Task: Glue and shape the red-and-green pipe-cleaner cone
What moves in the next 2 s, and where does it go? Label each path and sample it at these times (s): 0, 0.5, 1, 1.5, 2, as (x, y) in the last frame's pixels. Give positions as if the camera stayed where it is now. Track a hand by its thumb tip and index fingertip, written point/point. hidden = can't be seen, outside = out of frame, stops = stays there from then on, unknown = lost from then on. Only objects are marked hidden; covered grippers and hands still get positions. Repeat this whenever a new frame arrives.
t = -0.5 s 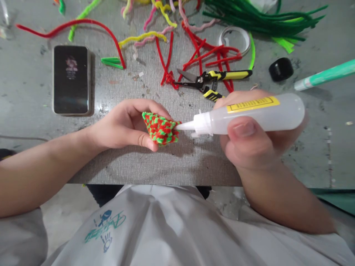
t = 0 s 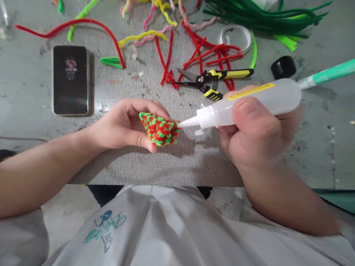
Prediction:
clear glue bottle with yellow label: (250, 103) (250, 106) (250, 107) (253, 115) hidden
right hand: (218, 99)/(215, 114) (243, 104)/(222, 113) (221, 98)/(210, 119) (236, 115)/(215, 135) unknown

